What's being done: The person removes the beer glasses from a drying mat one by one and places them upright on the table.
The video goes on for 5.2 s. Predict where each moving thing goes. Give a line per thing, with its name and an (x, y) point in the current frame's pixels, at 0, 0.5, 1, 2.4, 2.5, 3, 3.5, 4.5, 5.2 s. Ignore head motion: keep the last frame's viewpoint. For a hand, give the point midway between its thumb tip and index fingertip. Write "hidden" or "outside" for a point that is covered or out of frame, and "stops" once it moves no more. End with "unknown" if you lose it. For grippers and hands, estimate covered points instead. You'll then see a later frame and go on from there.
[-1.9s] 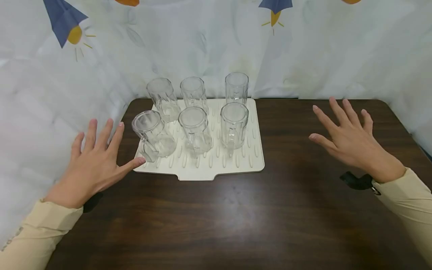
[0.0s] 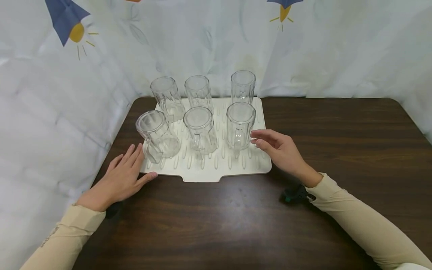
clear glass beer mug: (240, 127) (240, 127) (240, 127) (244, 127) (244, 126) (247, 124) (250, 117) (254, 108) (261, 100)
left hand: (141, 161) (142, 161) (143, 161) (142, 163) (142, 163) (142, 163) (138, 159) (116, 132) (127, 124)
right hand: (248, 139) (237, 146) (232, 149) (231, 151) (231, 150) (233, 147) (239, 142) (253, 133) (264, 127)

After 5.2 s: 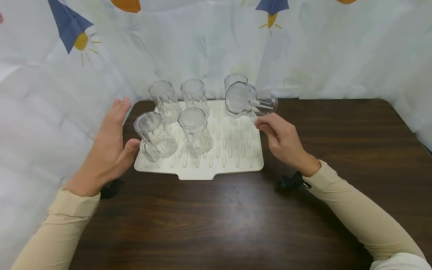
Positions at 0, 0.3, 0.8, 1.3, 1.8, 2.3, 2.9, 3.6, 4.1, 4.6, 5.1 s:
clear glass beer mug: (250, 101) (254, 103) (258, 107) (260, 114) (261, 121) (258, 125) (256, 127) (257, 129) (256, 130) (257, 127) (255, 122)
left hand: (124, 123) (142, 122) (180, 125) (205, 133) (216, 129) (226, 131) (231, 132) (231, 135) (231, 135) (231, 133) (229, 127)
right hand: (253, 126) (256, 128) (258, 132) (262, 137) (265, 145) (260, 150) (256, 153) (254, 158) (254, 158) (254, 149) (276, 130)

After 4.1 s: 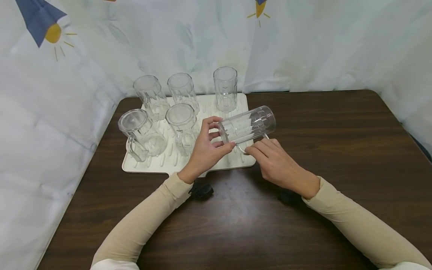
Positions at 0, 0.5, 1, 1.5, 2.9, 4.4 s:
clear glass beer mug: (248, 125) (248, 123) (246, 117) (245, 113) (247, 112) (251, 115)
left hand: (222, 132) (222, 129) (220, 123) (217, 118) (220, 118) (221, 121)
right hand: (246, 154) (245, 145) (268, 125) (270, 127) (264, 125) (269, 130)

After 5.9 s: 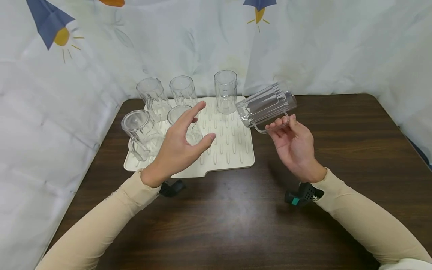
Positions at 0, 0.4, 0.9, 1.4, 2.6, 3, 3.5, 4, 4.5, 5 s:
clear glass beer mug: (266, 104) (270, 101) (272, 95) (275, 91) (270, 90) (269, 91) (267, 92) stops
left hand: (203, 118) (177, 109) (146, 108) (120, 111) (117, 140) (125, 148) (132, 154) (134, 156) stops
right hand: (284, 117) (287, 115) (286, 109) (284, 105) (274, 101) (272, 101) (269, 102) (267, 101) (265, 100) (264, 98)

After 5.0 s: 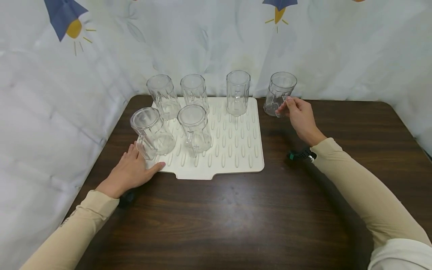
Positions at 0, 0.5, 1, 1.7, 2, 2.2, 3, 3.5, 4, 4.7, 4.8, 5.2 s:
right hand: (278, 101) (279, 100) (280, 98) (296, 91) (297, 91) (293, 94) (265, 111) (251, 121) (237, 128) (217, 137) (215, 136) (207, 139)

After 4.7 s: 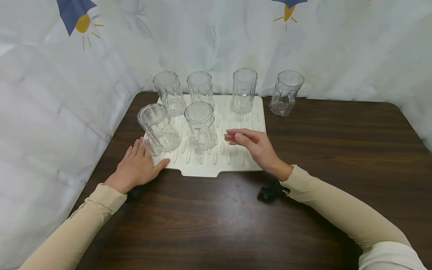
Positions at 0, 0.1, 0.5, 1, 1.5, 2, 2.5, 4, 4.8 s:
right hand: (224, 134) (222, 134) (213, 137) (204, 138) (196, 139) (188, 145) (184, 147) (191, 145) (200, 149)

